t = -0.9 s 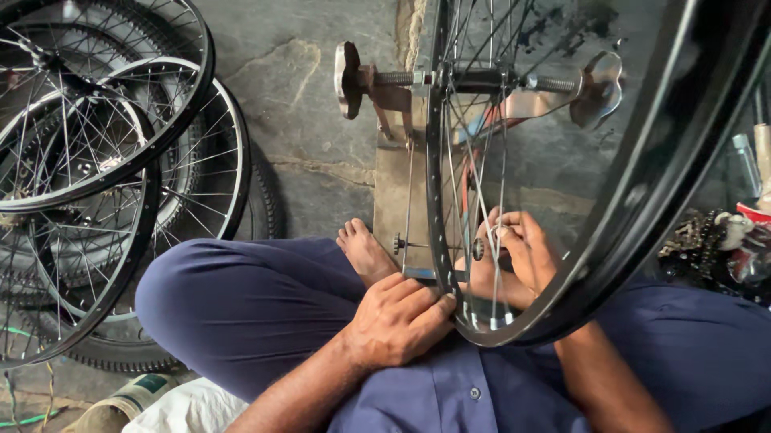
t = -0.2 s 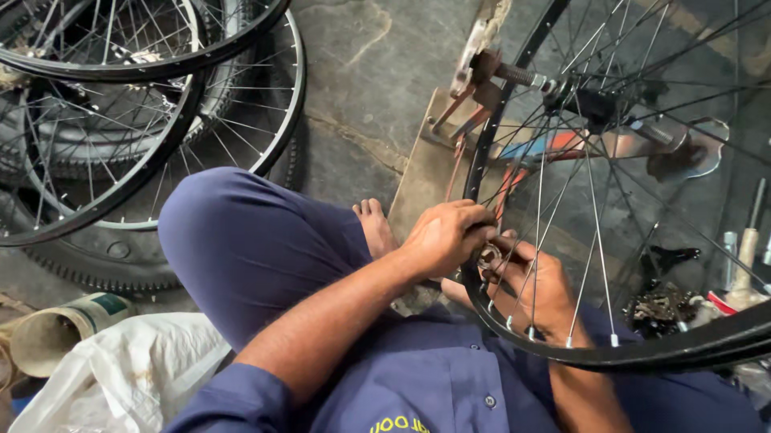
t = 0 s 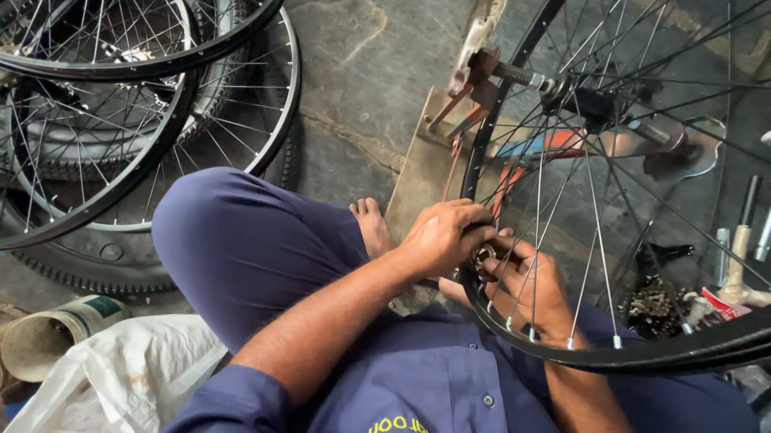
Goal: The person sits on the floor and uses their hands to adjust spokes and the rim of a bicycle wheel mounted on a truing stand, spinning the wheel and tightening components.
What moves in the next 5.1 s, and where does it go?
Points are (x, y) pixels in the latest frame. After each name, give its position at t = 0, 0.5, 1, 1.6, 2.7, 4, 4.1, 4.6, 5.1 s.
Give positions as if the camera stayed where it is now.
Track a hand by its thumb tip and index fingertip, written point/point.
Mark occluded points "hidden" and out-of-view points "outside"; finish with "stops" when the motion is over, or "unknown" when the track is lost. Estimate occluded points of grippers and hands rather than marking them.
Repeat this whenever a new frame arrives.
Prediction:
black spoked bicycle wheel: (590, 105) (591, 102) (584, 97) (579, 95) (594, 94) (585, 95) (588, 95) (588, 89) (573, 96)
small round metal spoke wrench: (484, 255) (488, 266) (494, 280) (506, 291) (496, 258) hidden hidden hidden hidden
left hand: (489, 231)/(488, 221) (491, 264)/(477, 243) (484, 290)/(504, 282) (502, 295)/(531, 272) (499, 238)/(501, 226) (471, 229)/(473, 214) (472, 241)/(470, 223) (483, 267)/(491, 256) (499, 277)/(486, 251)
right hand: (487, 264)/(483, 242) (489, 287)/(496, 265) (492, 325)/(500, 316) (501, 336)/(508, 323) (493, 259)/(490, 249) (485, 318)/(487, 307) (488, 318)/(494, 310) (504, 330)/(512, 318) (488, 321)/(495, 306)

